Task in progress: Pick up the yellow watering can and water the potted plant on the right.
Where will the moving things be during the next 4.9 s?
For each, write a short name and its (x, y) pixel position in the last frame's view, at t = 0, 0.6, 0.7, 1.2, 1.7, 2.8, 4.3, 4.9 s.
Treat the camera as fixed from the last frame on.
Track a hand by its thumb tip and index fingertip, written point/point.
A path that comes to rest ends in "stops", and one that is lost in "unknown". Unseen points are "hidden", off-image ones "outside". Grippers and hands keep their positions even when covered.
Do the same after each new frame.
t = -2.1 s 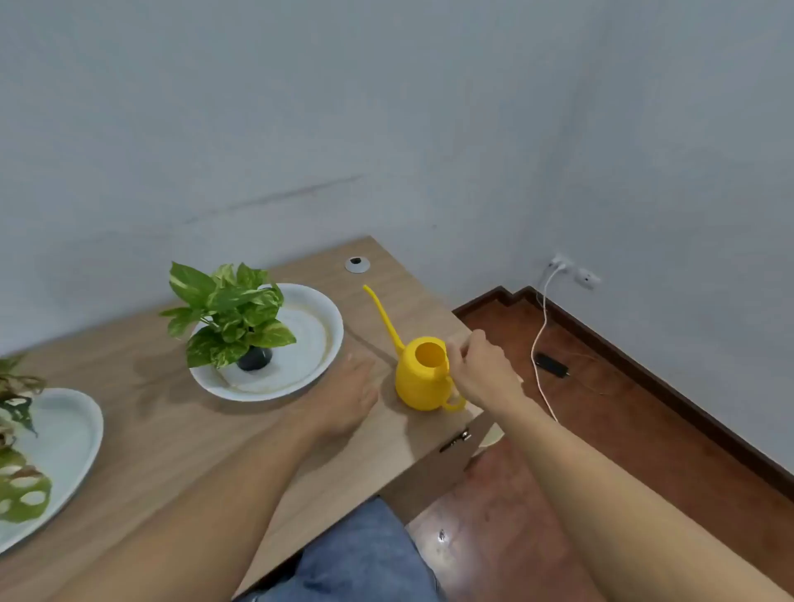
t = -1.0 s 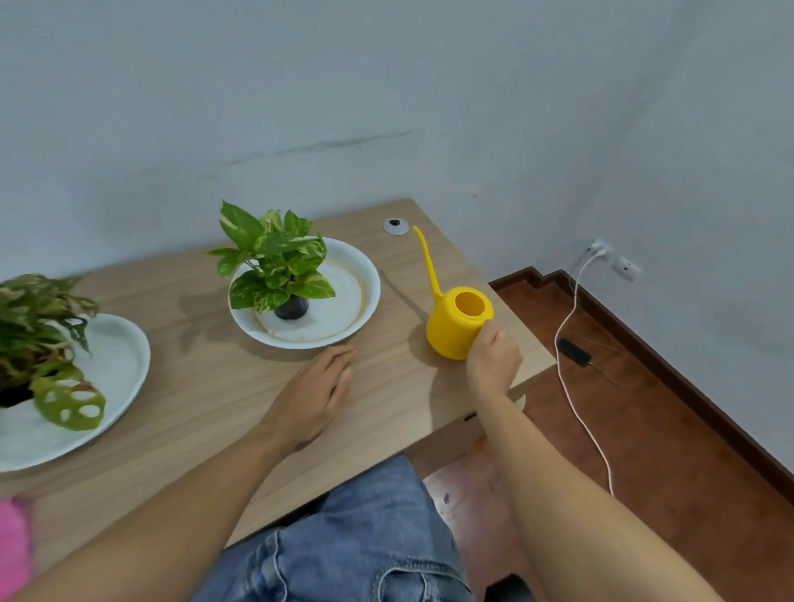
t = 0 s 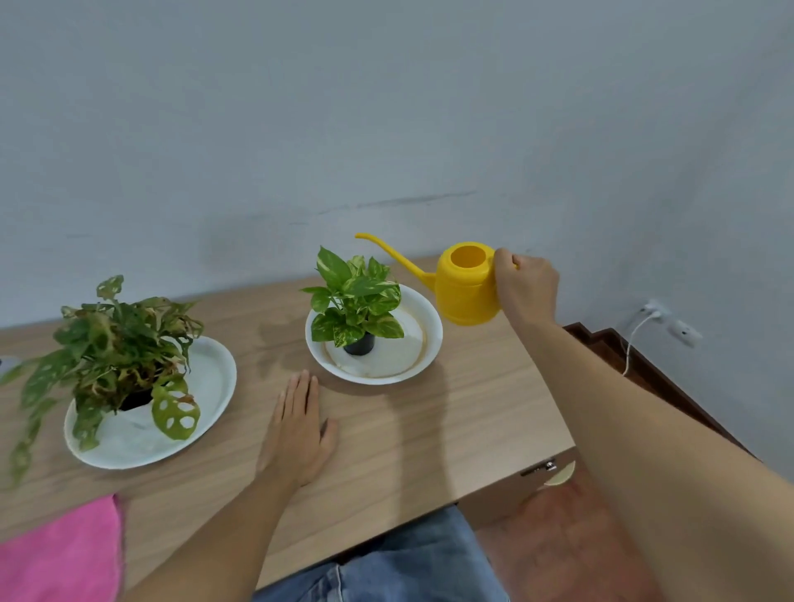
yellow watering can: (466, 285) (452, 253) (450, 252) (455, 259) (509, 285) (484, 289) (504, 291) (444, 273)
left hand: (326, 419)/(308, 382) (334, 420)/(310, 382) (334, 420)/(309, 381) (334, 419)/(309, 381) (335, 419)/(310, 381) (333, 422)/(309, 383) (329, 422)/(307, 385) (279, 450)/(263, 408)
right hand: (508, 255)/(513, 284) (478, 207)/(493, 236) (473, 205)/(491, 231) (475, 209)/(499, 234) (532, 236)/(562, 257) (512, 240)/(535, 269) (530, 239)/(558, 265) (474, 222)/(499, 247)

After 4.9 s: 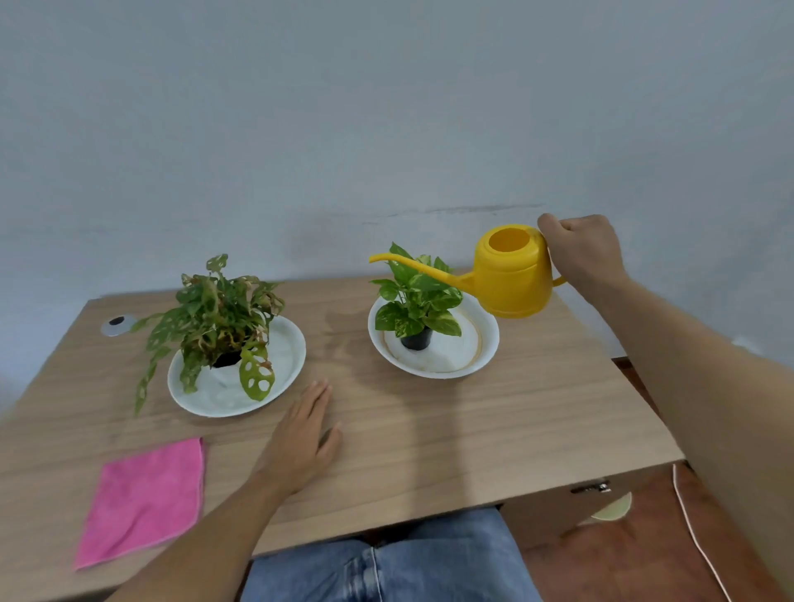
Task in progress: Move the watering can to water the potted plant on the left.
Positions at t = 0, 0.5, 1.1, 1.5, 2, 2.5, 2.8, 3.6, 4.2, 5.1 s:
yellow watering can: (511, 272) (437, 265) (380, 261) (346, 258) (383, 276) (385, 258) (348, 254) (395, 262) (367, 276) (433, 307)
left hand: (337, 423)/(326, 384) (296, 454)/(290, 408) stops
right hand: (545, 225)/(569, 250) (456, 214)/(479, 236) (386, 209)/(411, 232) (344, 205)/(370, 228) (378, 222)/(406, 241) (391, 210)/(411, 229) (355, 205)/(370, 232) (405, 215)/(425, 234) (373, 223)/(395, 244) (454, 261)/(471, 287)

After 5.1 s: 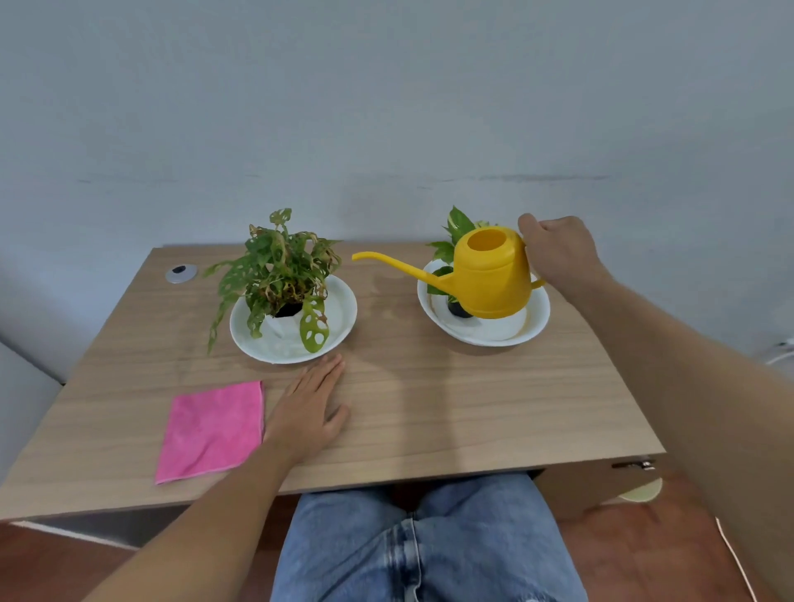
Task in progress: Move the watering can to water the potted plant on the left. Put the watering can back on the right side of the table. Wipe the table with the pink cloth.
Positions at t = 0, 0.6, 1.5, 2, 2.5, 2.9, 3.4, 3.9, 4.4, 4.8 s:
yellow watering can: (490, 273) (556, 320) (631, 380) (629, 371) (629, 367) (638, 370) stops
pink cloth: (212, 429) (212, 429) (212, 429) (212, 429) (212, 429) (212, 429) (212, 429) (212, 429) (218, 407) (211, 400)
left hand: (346, 403)/(339, 361) (403, 397)/(399, 361) (500, 407)/(497, 362) (502, 406)/(498, 362) (498, 403)/(495, 360) (447, 386)/(444, 350) (294, 400)/(297, 379) (198, 434)/(189, 398) (185, 398)/(178, 370) (168, 395)/(163, 369)
right hand: (526, 223)/(544, 250) (617, 284)/(630, 313) (707, 379)/(684, 400) (702, 376)/(668, 394) (674, 350)/(682, 351) (592, 334)/(599, 321) (436, 344)/(433, 333) (250, 411)/(240, 402) (209, 422)/(220, 381) (188, 408)/(185, 375)

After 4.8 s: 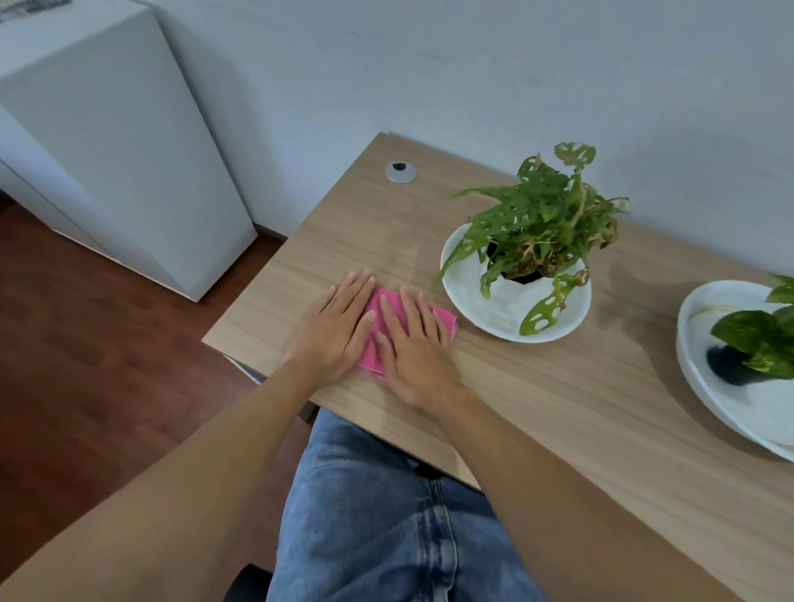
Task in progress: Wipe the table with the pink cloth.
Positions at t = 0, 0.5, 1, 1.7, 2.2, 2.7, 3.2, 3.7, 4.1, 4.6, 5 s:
pink cloth: (397, 328) (404, 303) (418, 325) (523, 399) (606, 415) (612, 347) (597, 346) (568, 377) (583, 396) (607, 349) (618, 355)
left hand: (371, 310)/(369, 277) (364, 310)/(368, 275) (370, 312)/(371, 277) (485, 376)/(500, 341) (559, 397)/(570, 348) (539, 380)/(554, 344) (501, 374)/(529, 353) (523, 383)/(534, 355) (529, 395)/(558, 350) stops
right hand: (383, 331)/(387, 294) (377, 306)/(382, 269) (403, 329)/(407, 290) (501, 398)/(508, 356) (589, 409)/(611, 374) (598, 337)/(612, 309) (578, 337)/(594, 308) (547, 374)/(577, 338) (567, 397)/(584, 352) (582, 326)/(595, 294) (598, 334)/(617, 306)

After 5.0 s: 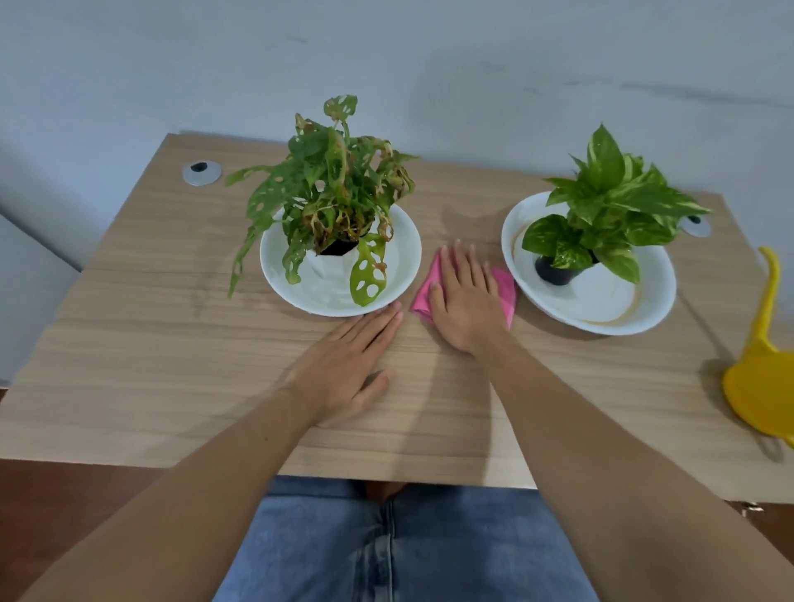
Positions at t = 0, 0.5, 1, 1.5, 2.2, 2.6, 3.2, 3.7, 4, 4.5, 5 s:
pink cloth: (465, 293) (528, 362) (523, 353) (478, 295) (608, 406) (580, 392) (486, 303) (549, 362) (608, 386) (653, 380) (677, 359)
left hand: (391, 368)/(397, 311) (423, 357)/(429, 307) (437, 346)/(433, 294) (436, 342)/(432, 289) (438, 347)/(431, 297) stops
right hand: (438, 280)/(450, 248) (495, 353)/(502, 308) (492, 352)/(493, 313) (446, 293)/(442, 259) (573, 399)/(577, 354) (544, 386)/(545, 341) (458, 301)/(450, 263) (518, 357)/(513, 316) (574, 379)/(571, 338) (619, 365)/(630, 331) (649, 341)/(669, 316)

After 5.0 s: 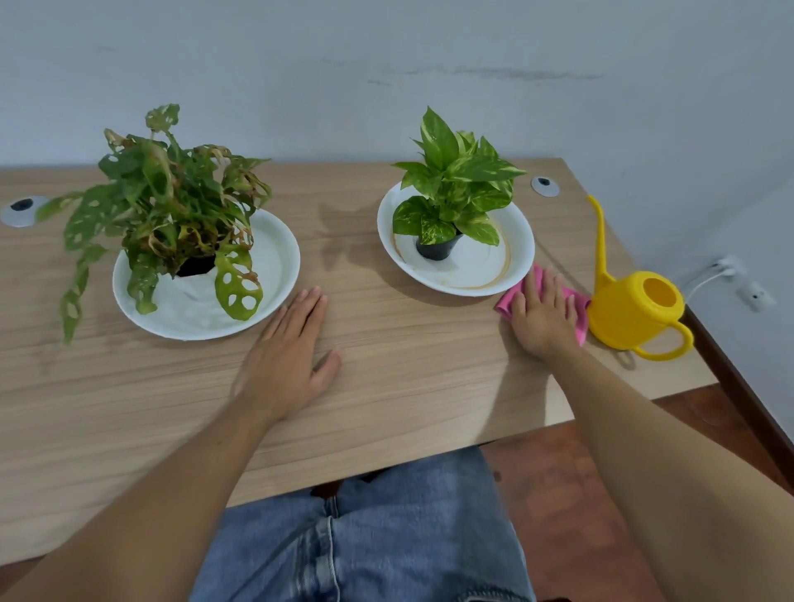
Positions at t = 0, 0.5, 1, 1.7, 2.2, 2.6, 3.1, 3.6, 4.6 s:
pink cloth: (545, 304) (506, 340) (402, 336) (354, 255) (379, 300) (388, 327) (347, 251) (346, 280) (296, 365)
left hand: (335, 348)/(318, 296) (336, 349)/(319, 295) (323, 351)/(304, 301) (333, 345)/(315, 291) (318, 332)/(312, 295) (313, 339)/(312, 296) (316, 335)/(309, 292) (302, 366)/(302, 322) (136, 388)/(126, 337)
right hand: (520, 294)/(532, 269) (478, 333)/(482, 299) (376, 346)/(365, 308) (328, 257)/(323, 225) (350, 307)/(344, 270) (358, 333)/(352, 294) (316, 254)/(311, 223) (314, 289)/(307, 255) (260, 381)/(242, 339)

